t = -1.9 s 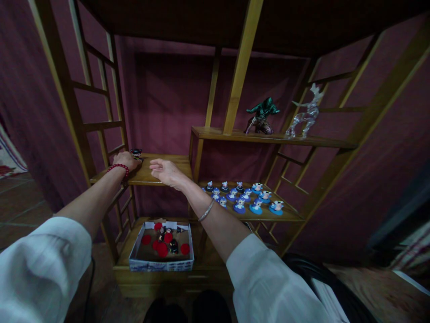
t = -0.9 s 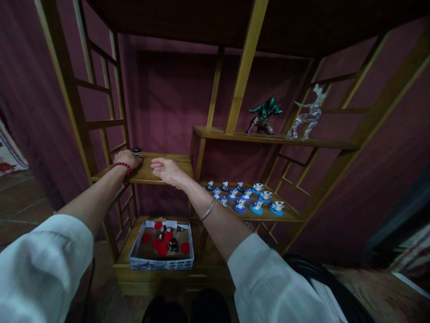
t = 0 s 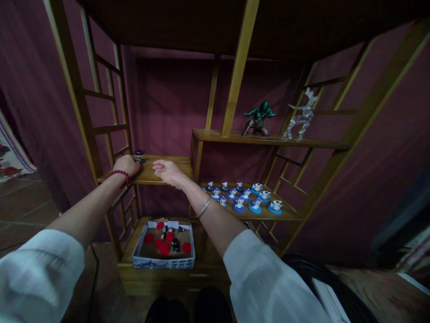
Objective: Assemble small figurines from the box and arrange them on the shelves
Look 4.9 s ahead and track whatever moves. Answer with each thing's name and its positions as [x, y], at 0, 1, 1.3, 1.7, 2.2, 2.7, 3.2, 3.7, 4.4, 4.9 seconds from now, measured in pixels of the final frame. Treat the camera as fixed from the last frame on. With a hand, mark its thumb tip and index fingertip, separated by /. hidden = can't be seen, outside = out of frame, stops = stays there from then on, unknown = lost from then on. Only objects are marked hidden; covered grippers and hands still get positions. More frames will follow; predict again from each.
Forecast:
left hand: [141, 162]/[136, 164] [143, 173]/[143, 173] [142, 178]/[145, 177] [145, 193]/[149, 186] [155, 230]/[160, 227] [165, 254]/[162, 260] stops
right hand: [156, 173]/[151, 165] [153, 172]/[146, 170] [152, 176]/[143, 174] [151, 193]/[141, 189] [164, 226]/[158, 224] [176, 250]/[171, 247] [176, 254]/[171, 253] [174, 253]/[170, 249] [175, 252]/[171, 249] [175, 247]/[174, 242]

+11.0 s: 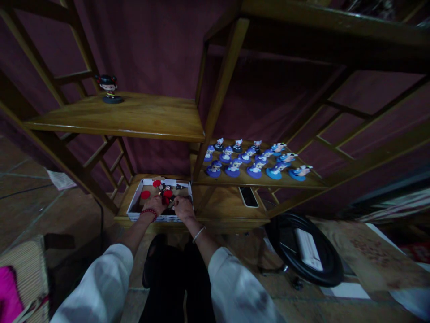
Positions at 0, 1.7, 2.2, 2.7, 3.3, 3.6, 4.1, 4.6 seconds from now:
small black-haired figurine without a base: [173, 204] [172, 207] [173, 204] [173, 201] [170, 202] [173, 204] [178, 212] [174, 222]
right hand: [177, 204]/[173, 202] [176, 204]/[171, 202] [176, 205]/[172, 202] [179, 201]/[174, 197] [176, 200]/[173, 197] [177, 203]/[174, 199] [182, 209]/[178, 204] [176, 227]/[176, 214]

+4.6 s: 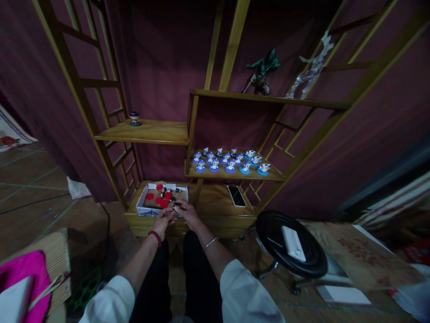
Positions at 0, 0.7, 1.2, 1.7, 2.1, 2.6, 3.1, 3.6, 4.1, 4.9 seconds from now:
small black-haired figurine without a base: [173, 207] [179, 207] [177, 199] [178, 196] stops
left hand: [175, 213]/[172, 211] [177, 215]/[176, 213] [178, 214]/[176, 207] [177, 210]/[174, 204] [178, 209]/[175, 205] [167, 201]/[169, 199] stops
right hand: [175, 209]/[175, 202] [177, 207]/[177, 203] [178, 200]/[179, 197] [177, 196]/[176, 192] stops

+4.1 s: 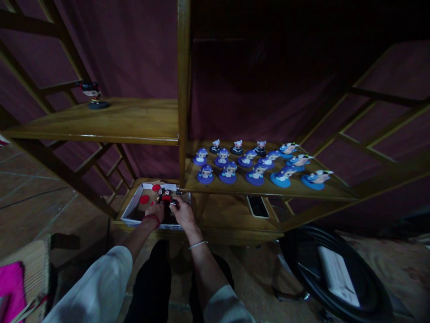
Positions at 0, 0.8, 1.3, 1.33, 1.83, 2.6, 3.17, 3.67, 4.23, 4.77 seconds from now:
small black-haired figurine without a base: [174, 204] [173, 203] [173, 204] [173, 204] [173, 203] [173, 203] [177, 208] [176, 220] [176, 230] [172, 244]
red round figurine base: hidden hidden hidden hidden hidden hidden hidden [162, 225] [157, 242] [154, 256]
left hand: [162, 211]/[163, 206] [162, 210]/[163, 205] [166, 209]/[165, 204] [166, 209]/[165, 204] [166, 204]/[165, 203] [162, 198]/[162, 201] [159, 202]/[165, 206] [157, 216]/[167, 229] [152, 235]/[161, 236] [150, 249]/[158, 249]
right hand: [171, 205]/[171, 198] [170, 205]/[171, 198] [170, 205]/[170, 198] [170, 205]/[170, 197] [171, 204]/[171, 197] [171, 204]/[172, 197] [173, 211]/[174, 202] [172, 223]/[173, 212] [170, 235]/[174, 219] [163, 254]/[171, 230]

